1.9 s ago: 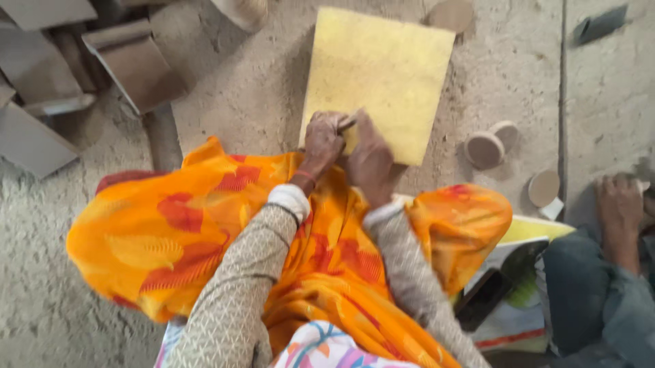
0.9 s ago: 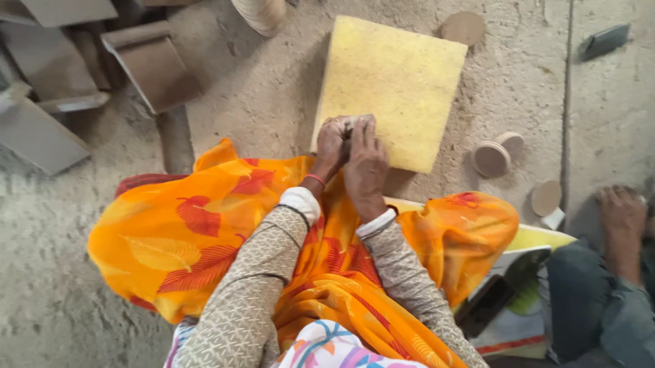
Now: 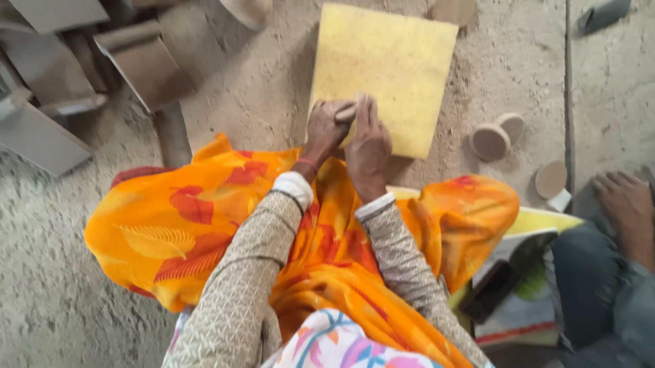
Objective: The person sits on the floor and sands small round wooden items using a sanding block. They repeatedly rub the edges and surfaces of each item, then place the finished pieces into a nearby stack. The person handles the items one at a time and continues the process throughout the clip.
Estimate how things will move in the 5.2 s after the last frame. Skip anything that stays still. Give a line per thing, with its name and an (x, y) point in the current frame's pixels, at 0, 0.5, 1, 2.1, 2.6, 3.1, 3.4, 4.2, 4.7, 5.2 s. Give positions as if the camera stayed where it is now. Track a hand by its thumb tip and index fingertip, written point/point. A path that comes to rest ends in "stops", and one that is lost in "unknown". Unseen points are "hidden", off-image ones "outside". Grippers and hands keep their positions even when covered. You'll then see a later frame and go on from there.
round wooden disc with grooved rim: (345, 113) (341, 109) (338, 109) (320, 111) (320, 108) (317, 108) (336, 108) (328, 114) stops
left hand: (353, 113)/(360, 108) (339, 113)/(345, 100) (337, 114)/(342, 98) (334, 109)/(334, 98) (336, 111)/(334, 104) (333, 109)/(334, 103) (348, 109)/(351, 92) (347, 109)/(349, 106) (340, 111)/(339, 108) (343, 102)/(346, 98)
right hand: (362, 129)/(365, 90) (356, 114)/(353, 83) (356, 111)/(351, 85) (336, 134)/(338, 102) (334, 131)/(332, 99) (334, 126)/(331, 89) (351, 109)/(350, 77) (344, 117)/(346, 94) (340, 126)/(343, 97) (342, 126)/(345, 93)

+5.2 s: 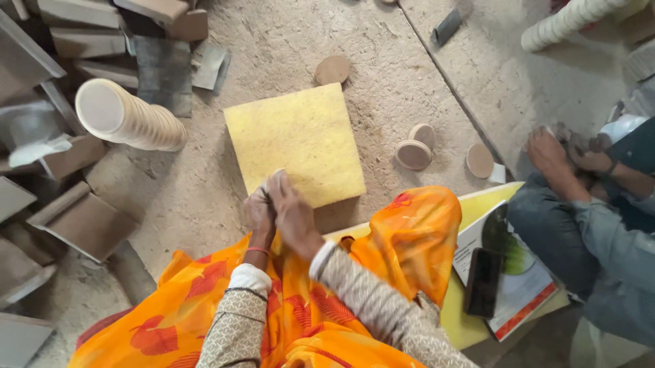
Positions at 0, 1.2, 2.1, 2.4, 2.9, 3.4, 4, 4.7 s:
round wooden disc with grooved rim: (264, 194) (280, 184) (281, 179) (273, 192) (278, 181) (250, 172) (257, 176) (269, 181)
folded grey sandpaper piece: hidden (283, 170) (299, 177) (277, 185) (298, 212) (246, 191) (252, 187) (270, 170)
left hand: (275, 180)/(276, 175) (283, 189)/(281, 174) (289, 184)/(282, 170) (291, 188)/(285, 177) (269, 173)/(269, 158) (231, 169)/(241, 154) (234, 172)/(241, 157) (249, 173)/(259, 159)
right hand: (281, 201)/(271, 175) (286, 168)/(272, 149) (301, 171)/(282, 148) (281, 202)/(270, 176) (288, 192)/(284, 190) (272, 212)/(242, 189) (272, 210)/(241, 198) (271, 167)/(241, 150)

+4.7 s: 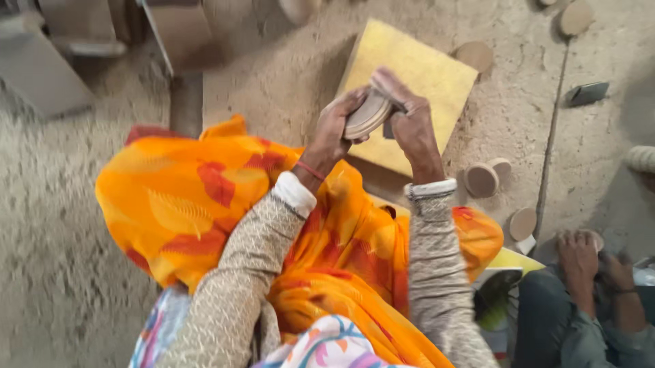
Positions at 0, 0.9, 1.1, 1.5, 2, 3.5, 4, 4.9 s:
round wooden disc with grooved rim: (367, 114) (359, 112) (365, 110) (370, 118) (382, 127) (346, 121) stops
folded grey sandpaper piece: (388, 105) (366, 103) (384, 91) (394, 100) (406, 112) (365, 122) (362, 124) (365, 119)
left hand: (359, 95)/(372, 89) (356, 88)/(369, 86) (354, 93)/(366, 88) (363, 95)/(379, 95) (380, 108)/(388, 112) (346, 100)/(356, 105) (345, 99)/(354, 109) (346, 100)/(351, 108)
right hand: (390, 103)/(379, 69) (373, 117)/(364, 89) (394, 105)/(377, 68) (387, 113)/(385, 87) (409, 133)/(408, 97) (363, 145)/(371, 110) (361, 154)/(350, 123) (366, 155)/(366, 112)

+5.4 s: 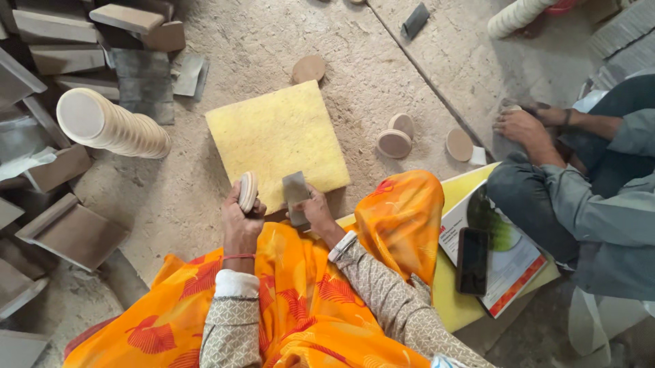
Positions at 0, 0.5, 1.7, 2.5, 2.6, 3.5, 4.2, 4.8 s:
round wooden disc with grooved rim: (248, 192) (251, 191) (250, 190) (249, 194) (248, 193) (272, 203) (270, 199) (251, 198)
folded grey sandpaper piece: (297, 197) (282, 196) (282, 196) (298, 179) (316, 161) (280, 184) (274, 172) (257, 195)
left hand: (234, 174)/(245, 179) (236, 175)/(248, 179) (235, 175)/(249, 179) (233, 177)/(245, 182) (232, 178)/(245, 182) (260, 181)/(272, 178) (257, 178)/(268, 171) (243, 176)/(257, 172)
right hand: (290, 201)/(286, 178) (286, 203)/(279, 179) (283, 207)/(277, 179) (305, 190)/(292, 155) (313, 174)/(316, 144) (290, 202)/(273, 180) (293, 182)/(266, 162) (272, 217)/(255, 200)

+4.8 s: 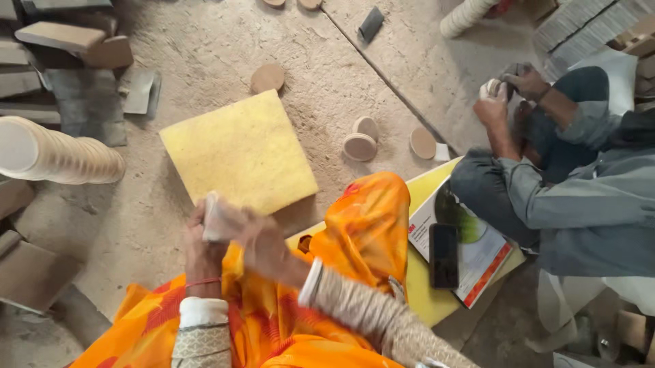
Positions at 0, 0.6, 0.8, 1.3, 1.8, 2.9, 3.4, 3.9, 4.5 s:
round wooden disc with grooved rim: (215, 218) (223, 208) (234, 207) (225, 217) (230, 217) (232, 203) (226, 213) (197, 210) (225, 212)
folded grey sandpaper piece: (220, 216) (224, 209) (230, 183) (231, 193) (236, 190) (443, 154) (227, 198) (375, 151) (224, 202)
left hand: (205, 195)/(220, 190) (209, 193)/(225, 187) (219, 188)/(235, 184) (215, 195)/(229, 192) (219, 197)/(232, 193) (216, 183)/(227, 187) (212, 198)/(226, 191) (184, 195)/(198, 201) (212, 195)/(226, 192)
right hand: (238, 236)/(218, 220) (243, 227)/(218, 208) (249, 187)/(216, 169) (242, 219)/(219, 189) (254, 199)/(221, 174) (438, 169)/(442, 134) (246, 226)/(219, 195) (365, 176)/(369, 155) (244, 221)/(213, 196)

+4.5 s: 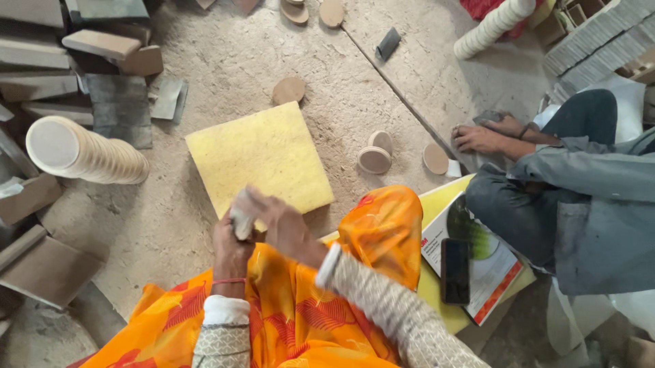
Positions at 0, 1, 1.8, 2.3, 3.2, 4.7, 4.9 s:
round wooden disc with grooved rim: (244, 217) (247, 216) (254, 217) (256, 219) (253, 215) (265, 211) (272, 215)
folded grey sandpaper piece: (247, 206) (249, 201) (261, 195) (263, 201) (259, 221) (259, 218) (274, 193)
left hand: (233, 200)/(246, 197) (235, 197)/(248, 190) (243, 196)/(254, 197) (244, 200)/(257, 197) (249, 204)/(249, 190) (244, 198)/(251, 191) (257, 197)/(266, 190)
right hand: (264, 226)/(238, 200) (257, 226)/(245, 195) (278, 220)/(253, 190) (274, 228)/(256, 195) (279, 241)/(253, 217) (275, 240)/(254, 215) (280, 205)/(256, 182)

